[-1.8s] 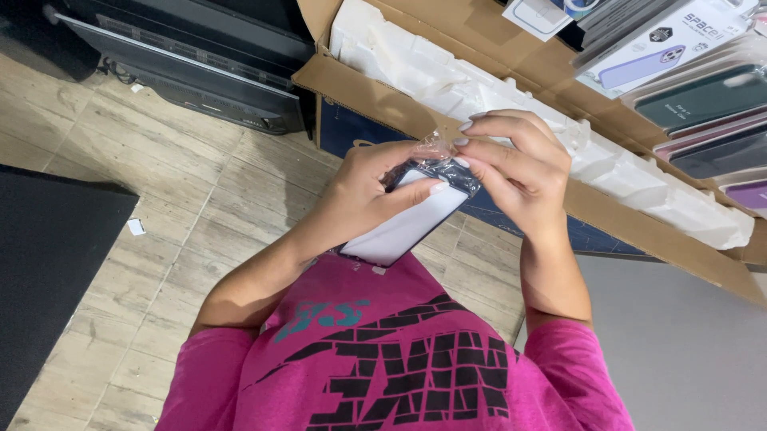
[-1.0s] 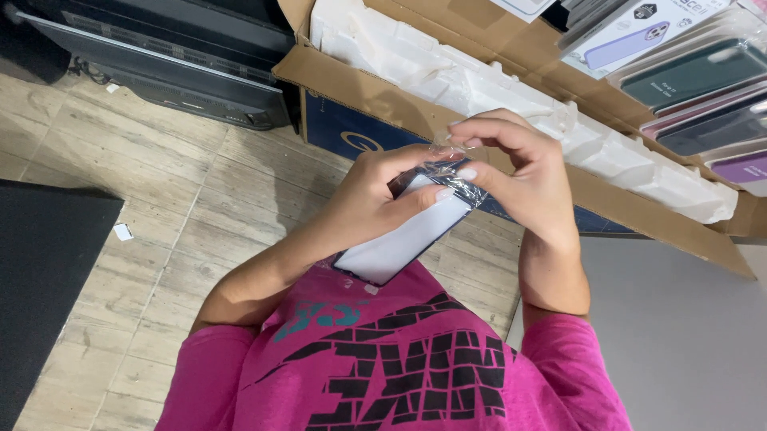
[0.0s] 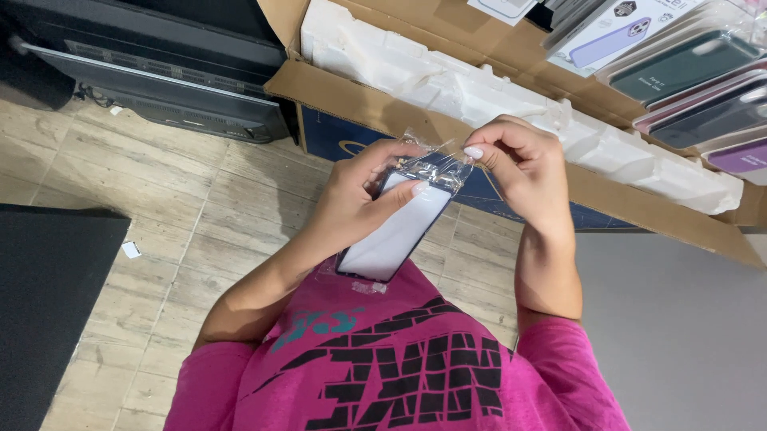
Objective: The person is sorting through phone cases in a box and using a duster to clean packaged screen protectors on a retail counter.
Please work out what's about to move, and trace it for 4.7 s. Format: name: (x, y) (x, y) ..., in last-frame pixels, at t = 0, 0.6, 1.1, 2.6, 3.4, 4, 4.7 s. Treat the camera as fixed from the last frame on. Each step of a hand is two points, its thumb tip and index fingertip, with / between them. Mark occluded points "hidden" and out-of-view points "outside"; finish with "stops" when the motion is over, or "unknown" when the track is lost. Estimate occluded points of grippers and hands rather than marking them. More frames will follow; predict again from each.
navy phone case in clear plastic bag: (399, 223) (394, 227) (388, 235) (395, 247) (419, 242) (444, 129) (466, 113)
left hand: (418, 189)/(419, 154) (399, 163)/(395, 144) (373, 173)/(374, 166) (359, 219)/(380, 193) (382, 206)/(378, 205) (404, 193)/(389, 181) (402, 172)/(396, 154)
right hand: (465, 145)/(467, 150) (431, 168)/(429, 158) (418, 179)/(416, 170) (420, 216)/(408, 216) (418, 217)/(413, 206) (417, 195)/(424, 175) (445, 186)/(454, 172)

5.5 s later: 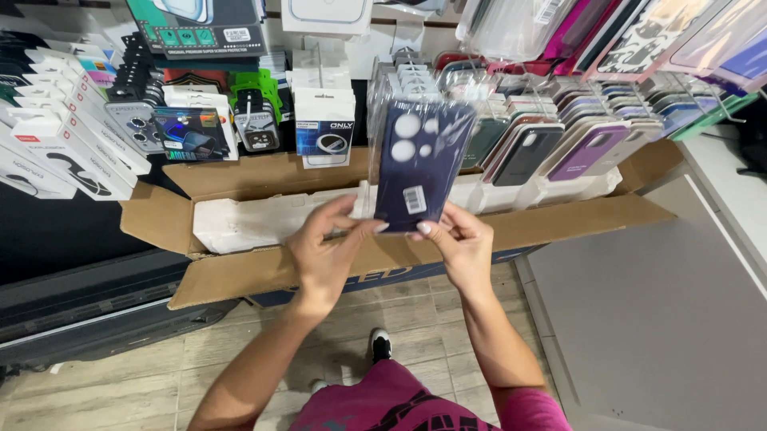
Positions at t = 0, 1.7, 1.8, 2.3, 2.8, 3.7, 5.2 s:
navy phone case in clear plastic bag: (418, 162) outside outside outside outside hidden hidden
left hand: (376, 224)/(351, 195) outside outside outside (338, 218)/(344, 208) outside outside
right hand: (418, 224)/(425, 198) (427, 4)/outside outside outside (386, 117)/(389, 111) outside outside

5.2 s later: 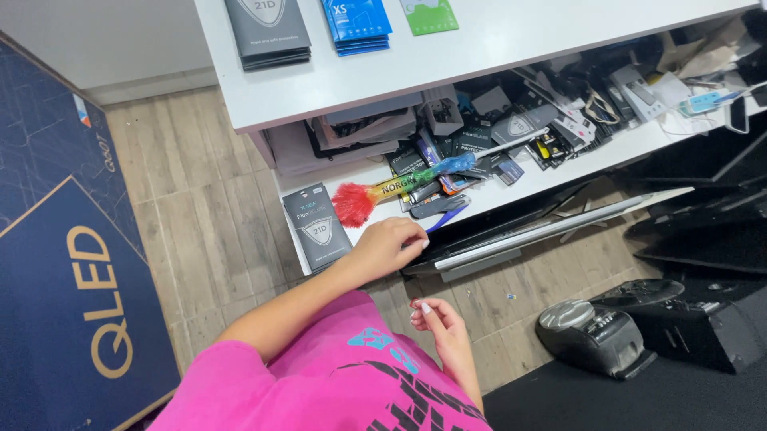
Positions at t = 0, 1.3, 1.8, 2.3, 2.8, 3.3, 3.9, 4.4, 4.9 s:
stack of black screen protector packs: (316, 225) (328, 219) (320, 213) (348, 189) (408, 145) (447, 153) (444, 170) (456, 170) (477, 149)
thin rubber band: hidden hidden (318, 223) (345, 210) (404, 191) (435, 195) (440, 186) (447, 191) (467, 183)
left hand: (423, 243)/(423, 243) (351, 232)/(299, 234) (341, 227)/(285, 231) (345, 227)/(341, 210) (398, 190)/(372, 166) (413, 189)/(411, 188) (415, 186)/(412, 194) (409, 188)/(405, 195) (427, 177)/(425, 186)
right hand: (425, 307)/(414, 304) (469, 304)/(456, 295) (411, 258)/(400, 248) (362, 243)/(362, 197) (401, 237)/(396, 196) (442, 233)/(423, 204) (452, 242)/(428, 208) (468, 253)/(441, 216) (479, 256)/(452, 218)

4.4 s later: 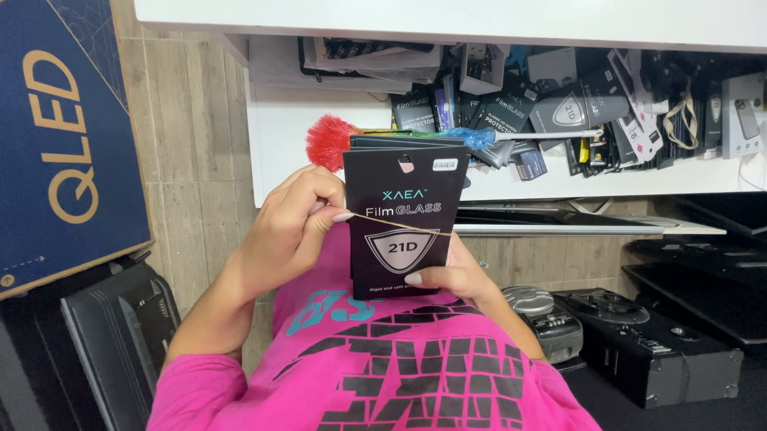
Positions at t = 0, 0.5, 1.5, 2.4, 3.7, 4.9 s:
stack of black screen protector packs: (403, 220) (421, 228) (376, 210) (380, 211) (324, 215) (322, 215)
thin rubber band: (395, 224) (413, 239) (369, 149) (399, 135) hidden hidden
left hand: (346, 203)/(339, 210) (361, 212)/(354, 223) (373, 81)/(350, 121) (395, 111)/(357, 126) (302, 136)/(325, 138) (283, 150)/(291, 165)
right hand: (414, 276)/(401, 221) (417, 296)/(405, 239) (388, 249)/(374, 222) (389, 252)/(382, 222) (347, 244)/(336, 223) (346, 242)/(333, 221)

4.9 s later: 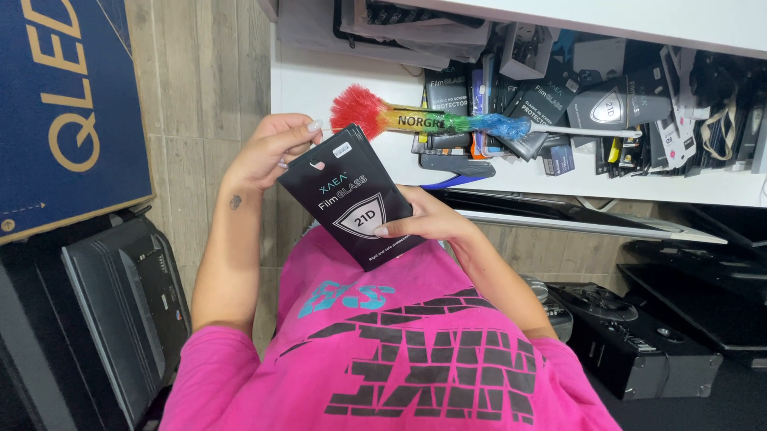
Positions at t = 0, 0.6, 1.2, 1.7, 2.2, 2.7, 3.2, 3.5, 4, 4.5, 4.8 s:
stack of black screen protector packs: (352, 200) (339, 219) (348, 205) (381, 166) (312, 164) (334, 142) (357, 134) (358, 129) (351, 133) stops
thin rubber band: hidden (309, 154) (322, 112) (331, 84) (329, 84) (329, 84) (329, 84) (329, 84) (329, 84) (329, 84) hidden
rainbow feather duster: (455, 122) (455, 122) (455, 122) (455, 122) (451, 121) (483, 114) (573, 163) (595, 185) (634, 229) (635, 269) (634, 287)
left hand: (315, 126)/(321, 142) (312, 132)/(305, 145) (360, 101)/(354, 107) (326, 96)/(321, 87) (309, 156)/(310, 157) (345, 136)/(330, 135) (360, 132)/(334, 138) (369, 138)/(322, 114) (379, 149)/(336, 128) (390, 152)/(342, 125) (379, 133)/(354, 118)
right hand: (375, 231)/(363, 208) (373, 255)/(360, 231) (375, 239)/(357, 202) (385, 191)/(382, 176) (424, 148)/(429, 114) (489, 127)/(491, 110) (582, 197)/(586, 192) (566, 223)/(567, 215) (605, 240)/(592, 241) (590, 277)/(584, 273) (588, 285)/(582, 277)

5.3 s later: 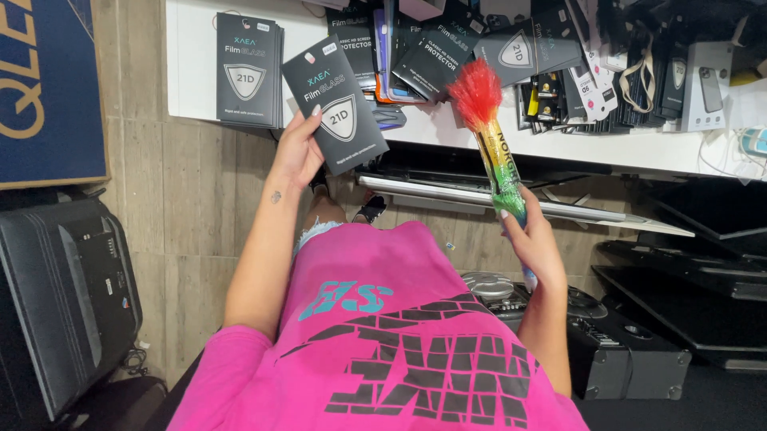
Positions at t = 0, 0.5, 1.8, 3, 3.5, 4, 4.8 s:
single black screen protector pack: (334, 105) (355, 114) (373, 156) (347, 136) (363, 163) (376, 186) (361, 170)
rainbow feather duster: (506, 186) (451, 206) (451, 220) (485, 213) (476, 208) (474, 182) (459, 219)
left hand: (319, 109)/(322, 98) (344, 146)/(347, 122) (328, 148)/(362, 142) (332, 142)/(341, 131) (341, 148)/(356, 136) (357, 158)/(375, 147) (349, 158)/(358, 128)
right hand: (504, 212)/(518, 188) (482, 221)/(457, 198) (511, 245)/(466, 213) (538, 247)/(497, 209) (534, 245)/(491, 207) (529, 223)/(489, 181) (522, 246)/(480, 220)

